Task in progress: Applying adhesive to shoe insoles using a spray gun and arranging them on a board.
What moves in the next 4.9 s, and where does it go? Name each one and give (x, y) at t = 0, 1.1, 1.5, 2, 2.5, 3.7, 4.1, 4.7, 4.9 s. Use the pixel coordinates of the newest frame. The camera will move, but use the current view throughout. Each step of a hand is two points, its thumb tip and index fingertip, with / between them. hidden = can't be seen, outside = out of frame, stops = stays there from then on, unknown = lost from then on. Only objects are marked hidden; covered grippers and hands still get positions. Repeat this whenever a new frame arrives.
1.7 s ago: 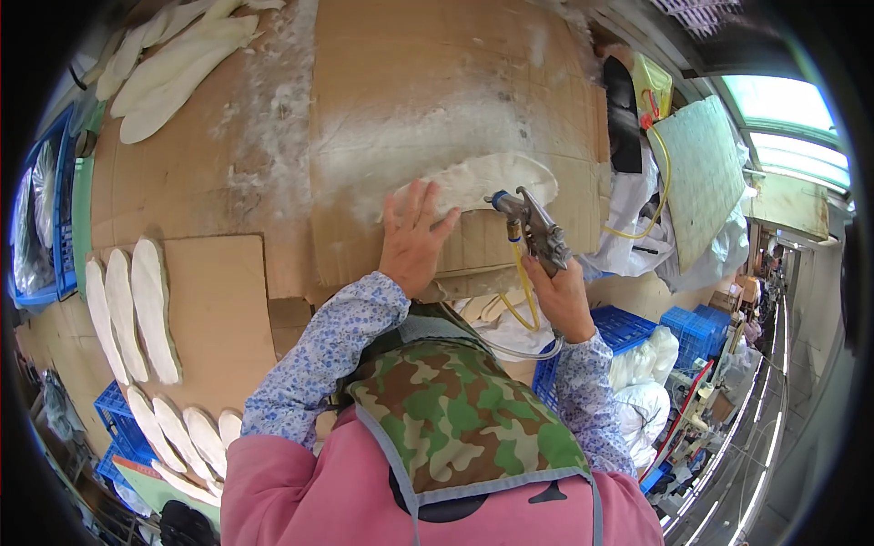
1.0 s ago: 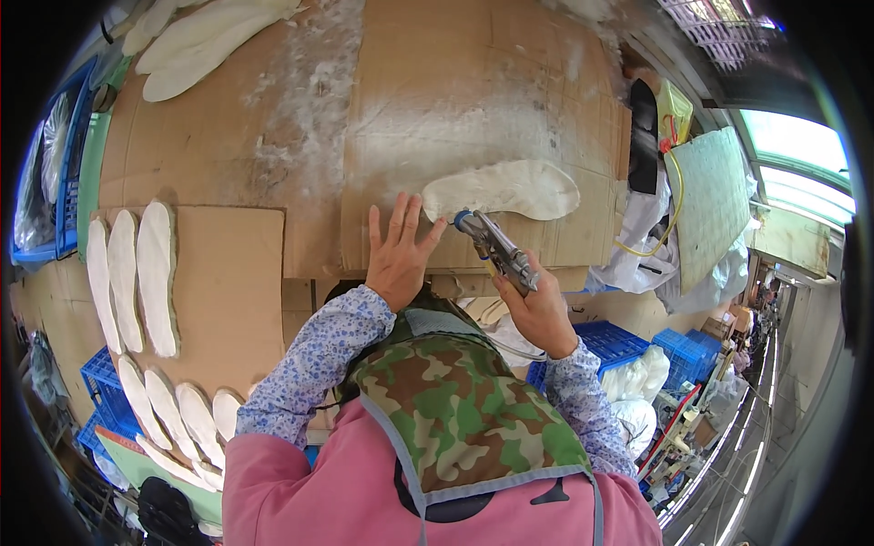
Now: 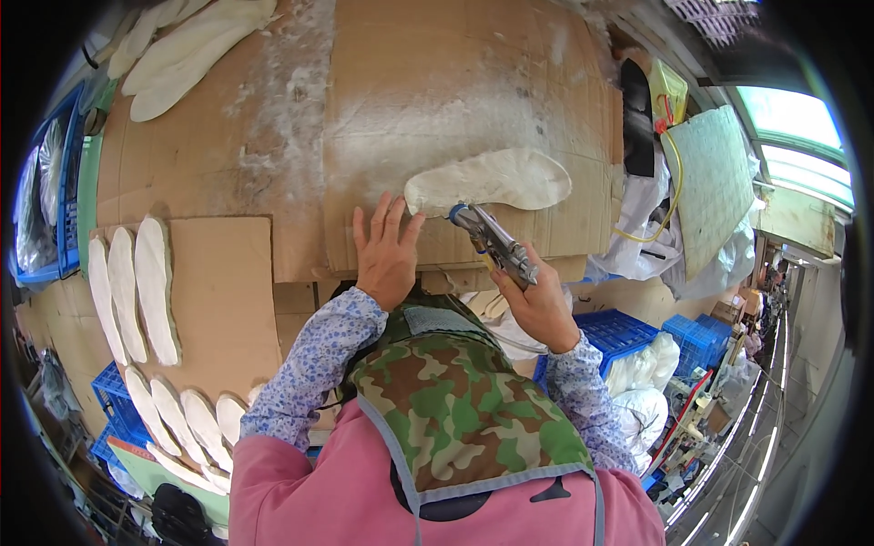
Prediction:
metal spray gun: (494, 243) (577, 235) (562, 241) (629, 217) (604, 192) (555, 180) (555, 205) (565, 227) (576, 227)
white fleece insole: (489, 180) (497, 179) (502, 181) (531, 188) (156, 305) (162, 338) (196, 299) stops
white fleece insole: (188, 74) (188, 74) (188, 74) (188, 74) (188, 74) (188, 74) (185, 84) (220, 16) outside
left hand: (404, 246)/(418, 216) (404, 225)/(410, 211) (399, 203)/(394, 181) (474, 190)/(489, 162) (173, 337)/(163, 282) (220, 263)/(212, 235) (199, 90)/(201, 74) outside outside
right hand: (499, 274)/(505, 255) (566, 266)/(572, 252) (560, 268)/(565, 258) (616, 240)/(610, 238) (594, 219)/(584, 217) (545, 213)/(540, 209) (544, 234)/(542, 235) (547, 253)/(552, 248) (561, 252)/(566, 241)

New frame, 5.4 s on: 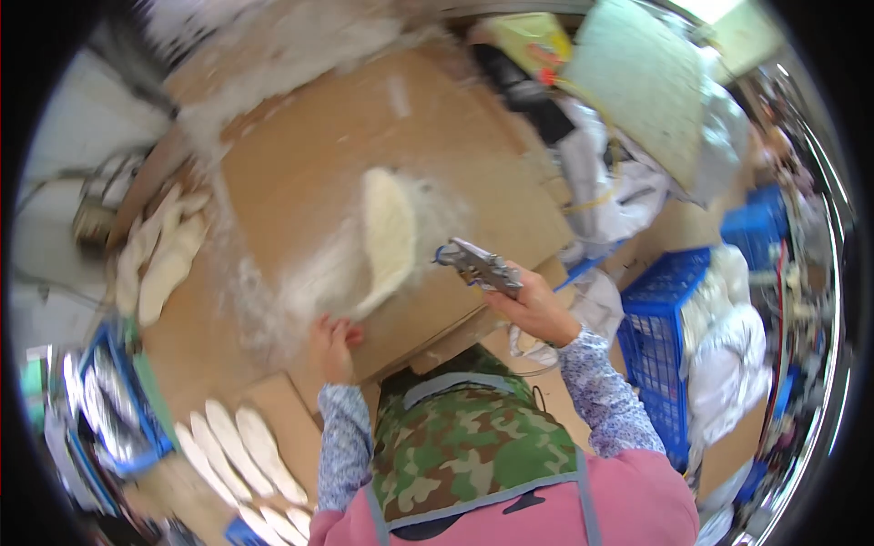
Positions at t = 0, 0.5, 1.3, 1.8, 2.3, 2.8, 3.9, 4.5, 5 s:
metal spray gun: (478, 266) (488, 254) (539, 256) (550, 251) (534, 252) (551, 251) (504, 218) (489, 230) (484, 236)
white fleece insole: (386, 240) (397, 246) (396, 223) (372, 120) (403, 259) stops
left hand: (339, 322)/(329, 310) (412, 331)/(407, 302) (391, 289)/(402, 282) (353, 133)/(376, 119) (356, 334)/(355, 318) (454, 252)/(458, 224) (479, 317)/(480, 308) (446, 279)/(441, 271) (450, 278)/(441, 267)
right hand: (489, 300)/(486, 278) (490, 293)/(494, 288) (535, 290)/(538, 283) (545, 285)/(545, 272) (532, 288)/(533, 282) (546, 285)/(551, 293) (511, 252)/(512, 243) (496, 262)/(490, 249) (494, 265)/(488, 250)

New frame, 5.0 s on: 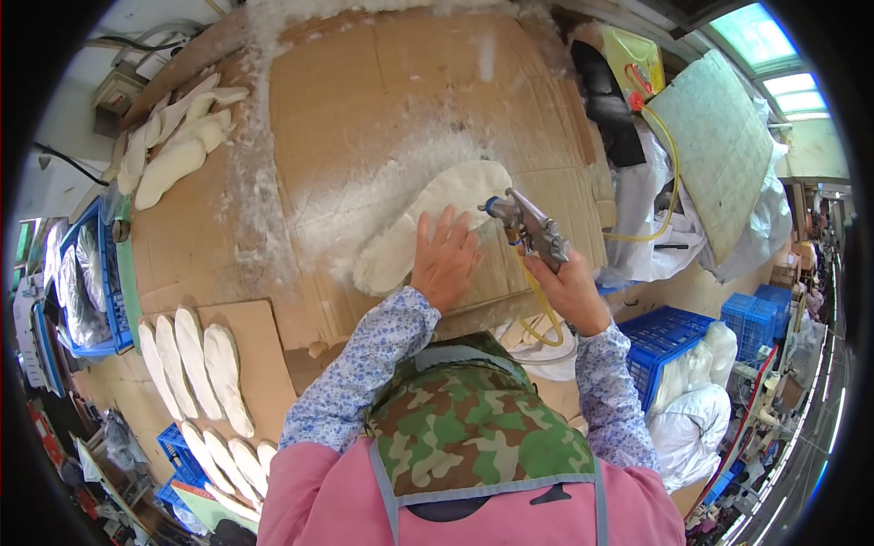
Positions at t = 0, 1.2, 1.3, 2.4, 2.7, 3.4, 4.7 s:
metal spray gun: (530, 227) (526, 237) (520, 239) (444, 294) (436, 299) (486, 255) (578, 212)
white fleece insole: (429, 218) (429, 223) (429, 223) (410, 234) (410, 234) (423, 226) (271, 294)
right hand: (530, 260)/(529, 243) (527, 268)/(531, 253) (520, 272)/(524, 257) (458, 323)/(459, 302) (451, 329)/(451, 306) (492, 288)/(495, 268) (575, 239)/(568, 237)

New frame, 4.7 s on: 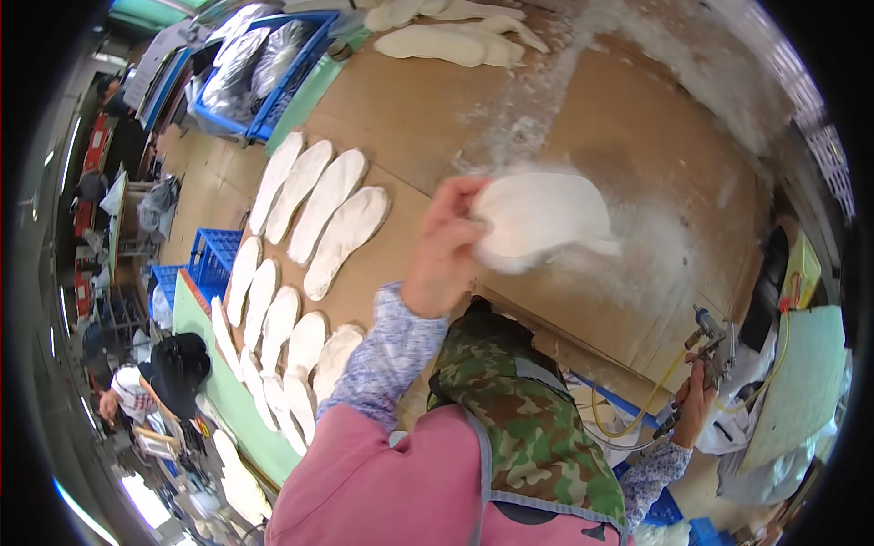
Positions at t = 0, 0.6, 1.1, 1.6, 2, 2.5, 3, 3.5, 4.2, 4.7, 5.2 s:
metal spray gun: (714, 345) (670, 295) (669, 285) (664, 318) (671, 343) (694, 360) (669, 317) (693, 326) (680, 306) (677, 307) (652, 290)
white fleece insole: (541, 218) (379, 269) (387, 257) stops
white fleece insole: (430, 45) (430, 45) (430, 45) (443, 43) (477, 45) (677, 164) (608, 235) (599, 234) (607, 232) stops
left hand: (478, 231)/(484, 184) (321, 316)/(318, 310) (338, 174)/(340, 167) (487, 63)/(486, 50) (456, 40)/(473, 29) (590, 109)/(606, 84) (518, 223)/(530, 205) (638, 284)/(664, 270) (603, 281)/(634, 267) (599, 281)/(627, 265) (571, 275)/(598, 252)
right hand: (700, 362)/(694, 358) (660, 315)/(653, 315) (660, 309)/(657, 306) (646, 338)/(646, 337) (647, 358)/(651, 353) (673, 376)/(674, 367) (653, 342)/(657, 329) (669, 345)/(673, 338) (664, 327)/(672, 322) (660, 329)/(667, 326) (637, 315)/(649, 309)

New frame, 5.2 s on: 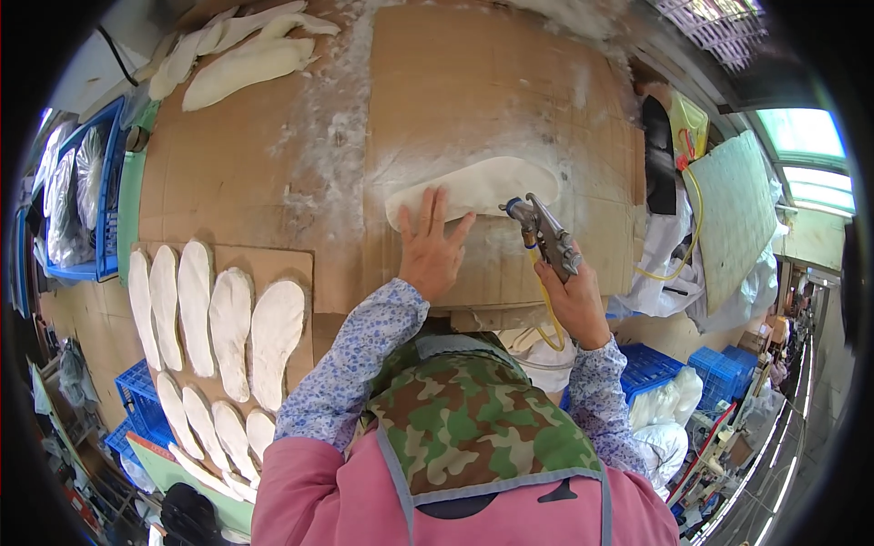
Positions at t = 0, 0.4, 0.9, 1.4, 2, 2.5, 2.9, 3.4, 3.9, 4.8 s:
metal spray gun: (545, 232) (528, 231) (494, 231) (460, 242) (492, 232) (531, 226) (569, 221) (600, 224) (640, 237) (636, 245)
white fleece insole: (472, 190) (466, 192) (460, 194) (458, 195) (458, 195) (467, 193) (472, 191) (484, 192) (481, 195) (494, 186)
left hand: (456, 250)/(472, 216) (437, 254)/(451, 217) (411, 263)/(419, 224) (407, 266)/(415, 227) (409, 263)/(415, 228) (403, 261)/(412, 227) (399, 259)/(410, 228) (399, 246)/(407, 227) (409, 197)/(396, 179) (450, 169)/(441, 163)
right hand: (542, 264)/(550, 251) (526, 266)/(536, 247) (497, 265)/(504, 250) (470, 273)/(476, 250) (496, 264)/(504, 244) (531, 258)/(540, 242) (561, 251)/(570, 235) (588, 251)/(595, 238) (627, 265)/(620, 256) (626, 264)/(619, 263)

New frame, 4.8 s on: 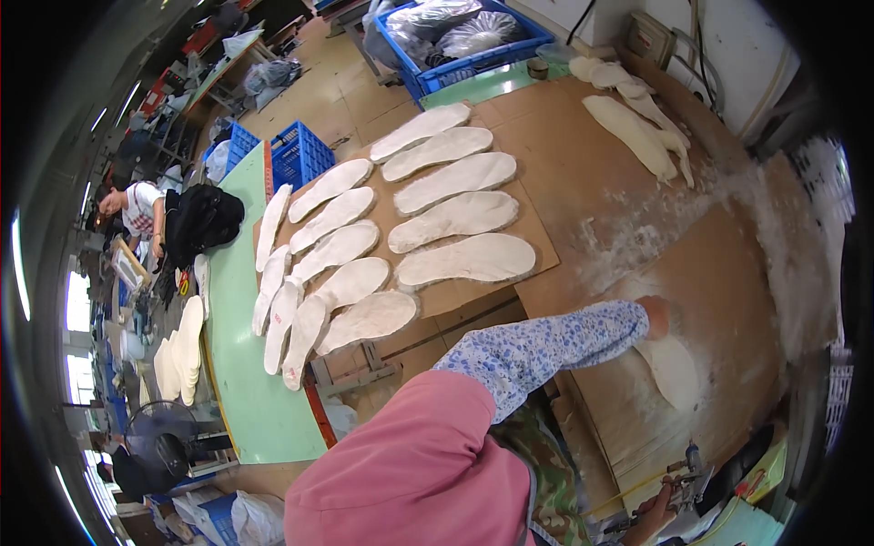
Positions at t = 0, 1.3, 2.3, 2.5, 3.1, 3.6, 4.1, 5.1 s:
metal spray gun: (687, 480) (668, 419) (648, 363) (609, 351) (572, 332) (659, 351) (701, 473) hidden
white fleece insole: (666, 362) (372, 123) (234, 174) (201, 292) (248, 403) (246, 407) (243, 382) (238, 409)
left hand: (659, 326)/(656, 319) (322, 126)/(336, 122) (191, 202)/(211, 188) (172, 300)/(183, 286) (255, 442)/(256, 438) (247, 423)/(252, 419) (294, 352)/(300, 351) (328, 359)/(328, 351)
right hand: (671, 485)/(665, 483) (649, 431)/(651, 424) (632, 389)/(632, 395) (599, 376)/(606, 392) (574, 359)/(575, 353) (659, 352)/(657, 355) (700, 474)/(692, 472) (482, 282)/(476, 276)

